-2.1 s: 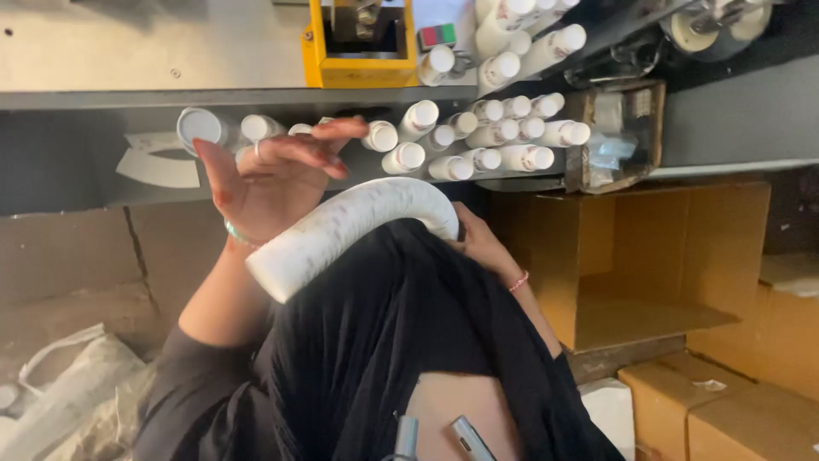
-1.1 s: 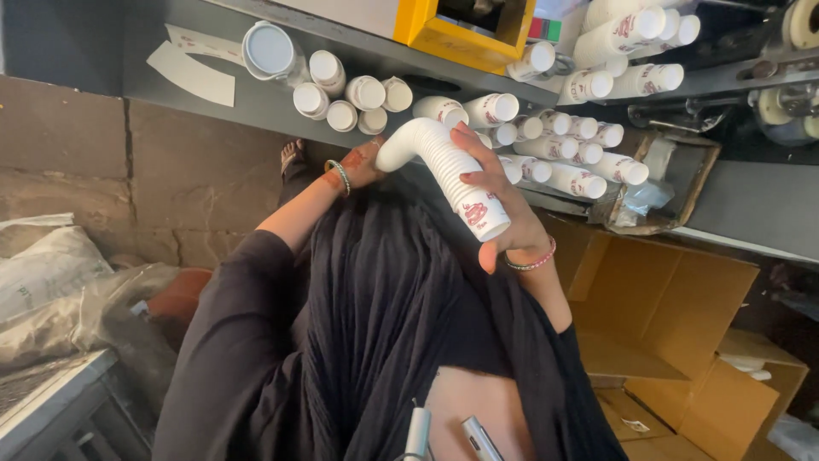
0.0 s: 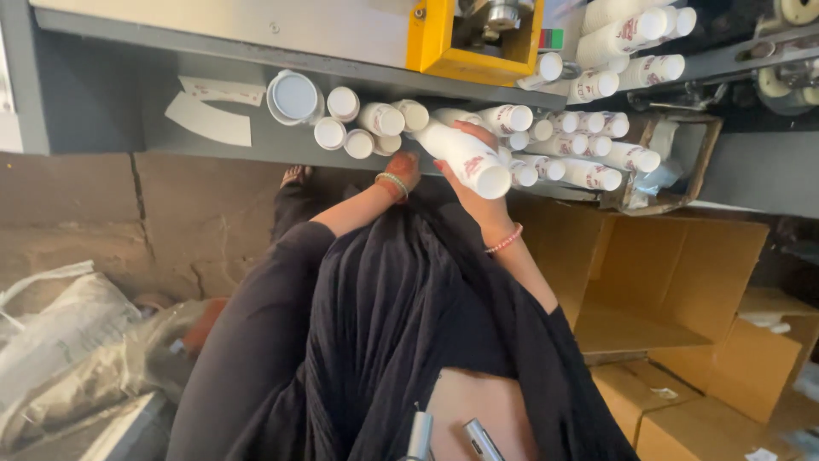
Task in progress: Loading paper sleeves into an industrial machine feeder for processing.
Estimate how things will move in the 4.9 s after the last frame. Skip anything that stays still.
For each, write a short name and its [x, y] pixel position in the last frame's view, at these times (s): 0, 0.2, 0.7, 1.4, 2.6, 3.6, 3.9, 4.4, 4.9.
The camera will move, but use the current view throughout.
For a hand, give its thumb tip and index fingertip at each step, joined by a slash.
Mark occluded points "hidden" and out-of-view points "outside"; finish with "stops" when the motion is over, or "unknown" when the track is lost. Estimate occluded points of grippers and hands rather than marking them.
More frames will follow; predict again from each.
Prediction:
long stack of paper cups: [461, 156] [473, 165] [476, 187] [426, 166] hidden hidden hidden hidden hidden
left hand: [414, 163]/[414, 162] [382, 199]/[378, 198] [288, 178]/[286, 182] [267, 184]/[266, 185] [408, 339]/[411, 326] outside outside outside outside
right hand: [436, 164]/[460, 127] [447, 164]/[478, 132] [407, 188]/[432, 137] [405, 165]/[416, 160] [336, 434]/[336, 433] outside outside outside outside

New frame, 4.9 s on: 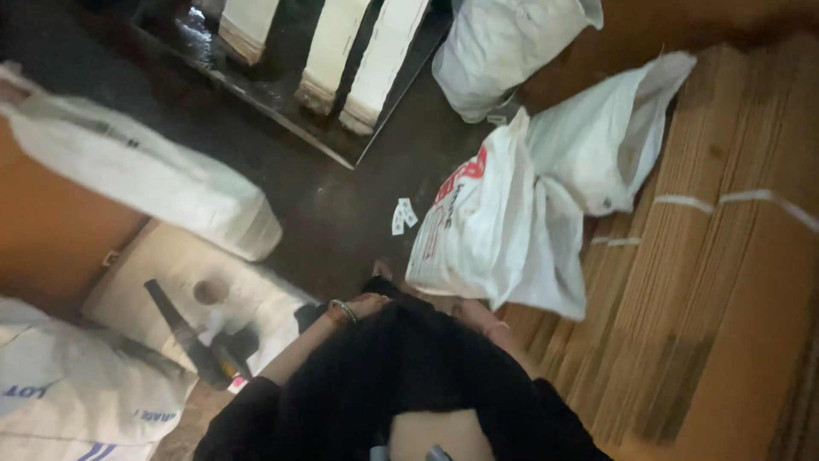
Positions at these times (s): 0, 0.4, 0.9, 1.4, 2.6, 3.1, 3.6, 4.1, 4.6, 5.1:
thick stack of printed paper sleeves: hidden hidden outside outside [424, 17] [413, 25] [379, 96] [399, 402] outside outside
stack of white paper sleeves: hidden hidden hidden hidden outside outside [369, 80] [300, 256] outside outside
left hand: [386, 306]/[389, 305] [406, 211]/[403, 217] [419, 150]/[421, 160] [419, 83]/[420, 93] [421, 26]/[414, 42] [412, 36]/[407, 46] [382, 93]/[357, 110] [405, 405]/[377, 397] outside outside
right hand: [453, 315]/[453, 314] [460, 141]/[461, 146] outside outside outside outside [392, 82]/[368, 83] [348, 242]/[329, 253] outside outside

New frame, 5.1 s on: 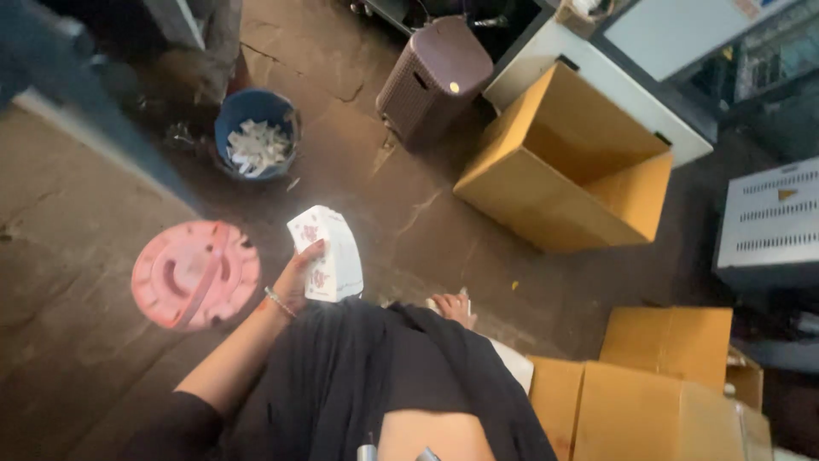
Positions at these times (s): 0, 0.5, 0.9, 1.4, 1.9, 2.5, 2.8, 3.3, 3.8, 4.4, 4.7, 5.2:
thick stack of printed paper sleeves: [326, 254] [355, 47] outside outside outside outside outside outside stops
stack of white paper sleeves: [450, 307] [466, 89] outside outside outside outside stops
left hand: [322, 245]/[333, 235] [349, 22]/[355, 27] outside outside outside outside outside outside outside outside outside outside
right hand: [428, 314]/[434, 298] [446, 99]/[451, 83] outside outside outside outside outside outside outside outside outside outside

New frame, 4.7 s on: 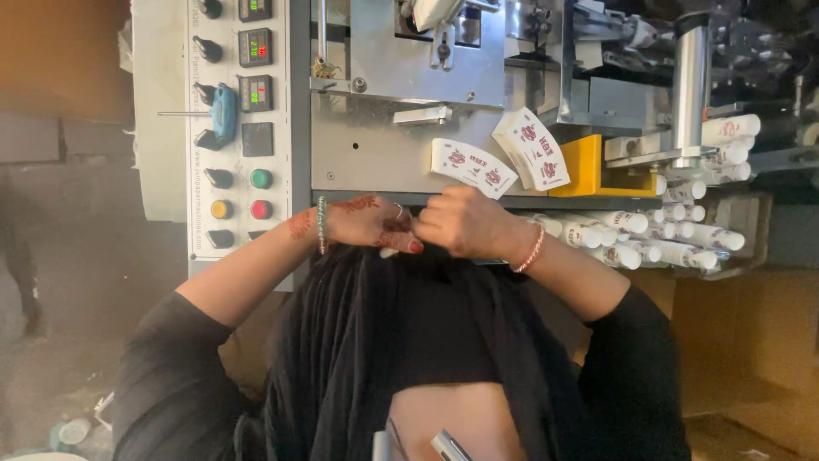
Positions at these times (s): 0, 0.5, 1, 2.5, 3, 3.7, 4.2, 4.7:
bundle of printed paper sleeves: [403, 241] [398, 226] [400, 187] [352, 170] [352, 170] [370, 173] [374, 162] [370, 170]
thin bundle of printed paper sleeves: hidden hidden hidden [402, 233] [371, 180] [372, 166] hidden hidden
thin bundle of printed paper sleeves: hidden hidden hidden [434, 150] [434, 150] [434, 150] [426, 167] [473, 165]
left hand: [414, 253]/[404, 240] [398, 242]/[392, 225] [389, 186]/[386, 180] [393, 253]/[383, 235] [372, 203]/[367, 196] [379, 203]/[353, 148] [383, 196]/[361, 136] [373, 191]/[368, 137]
right hand: [435, 232]/[425, 227] [384, 214]/[414, 208] [408, 176]/[411, 158] [422, 251]/[398, 225] [390, 186]/[369, 156] [383, 154]/[383, 143] [430, 166]/[447, 162] [479, 158]/[494, 146]

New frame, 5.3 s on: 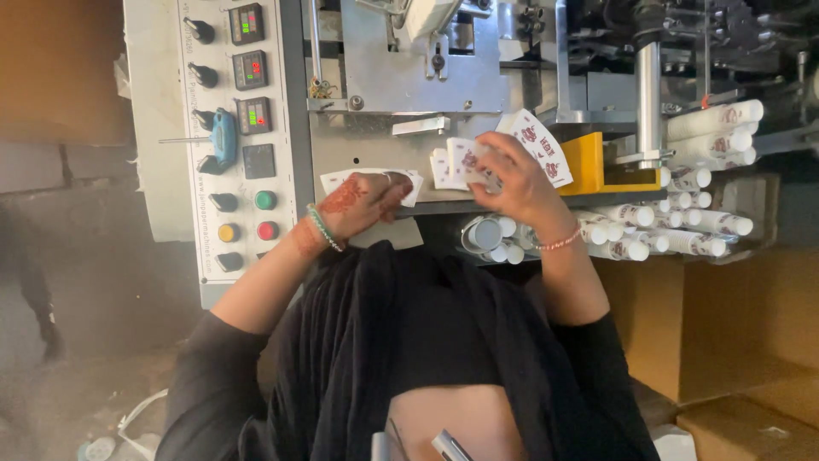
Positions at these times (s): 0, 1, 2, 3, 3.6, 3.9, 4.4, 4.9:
thin bundle of printed paper sleeves: [476, 164] [429, 196] [402, 171] hidden hidden hidden hidden hidden
thin bundle of printed paper sleeves: hidden hidden hidden [460, 186] [427, 234] [410, 215] [401, 231] [389, 229]
left hand: [407, 190]/[410, 189] [420, 242]/[407, 209] [381, 206]/[368, 179] [419, 217]/[415, 215] [394, 244]/[399, 245] [390, 230]/[403, 226] [410, 251]/[394, 230] [391, 245]/[384, 224]
right hand: [474, 185]/[484, 168] [405, 265]/[390, 238] [413, 173]/[416, 161] [464, 208]/[484, 199] [434, 262]/[424, 231] [423, 233]/[418, 212] [415, 235]/[409, 227] [379, 214]/[403, 219]

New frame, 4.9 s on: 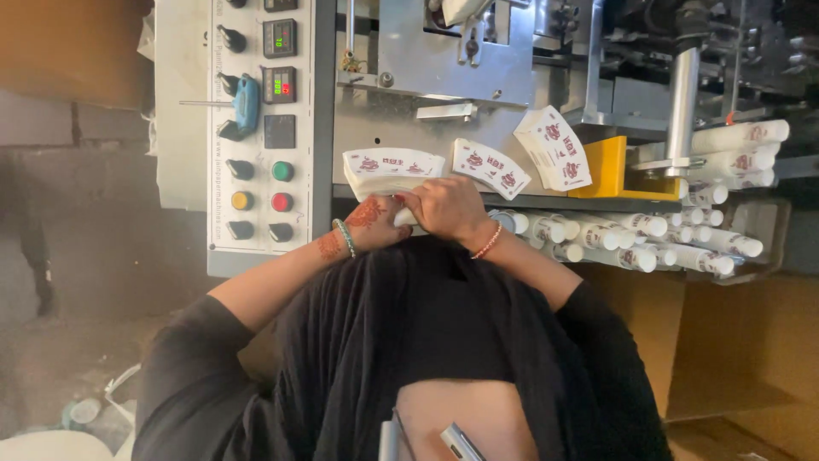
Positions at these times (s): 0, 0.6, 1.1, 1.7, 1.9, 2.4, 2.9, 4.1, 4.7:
bundle of printed paper sleeves: [393, 169] [393, 172] [405, 165] [395, 173] [395, 173] [395, 173] [395, 173] [404, 158] [439, 84]
thin bundle of printed paper sleeves: [407, 214] [396, 163] hidden hidden hidden hidden hidden hidden hidden
thin bundle of printed paper sleeves: hidden hidden [485, 157] [441, 233] [420, 256] [411, 222] [402, 149] hidden hidden
left hand: [406, 230]/[400, 209] [391, 193]/[397, 172] [405, 180]/[398, 173] [430, 252]/[428, 233] [434, 271]/[410, 259] [414, 236]/[403, 219] [404, 174]/[395, 147] [395, 185]/[394, 143] [421, 94]/[426, 45]
right hand: [401, 195]/[424, 204] [419, 157]/[421, 147] [486, 180]/[493, 166] [453, 246]/[449, 225] [455, 250]/[447, 240] [406, 205]/[432, 208] [413, 157]/[411, 132] [395, 201]/[413, 110] [444, 137]/[471, 109]

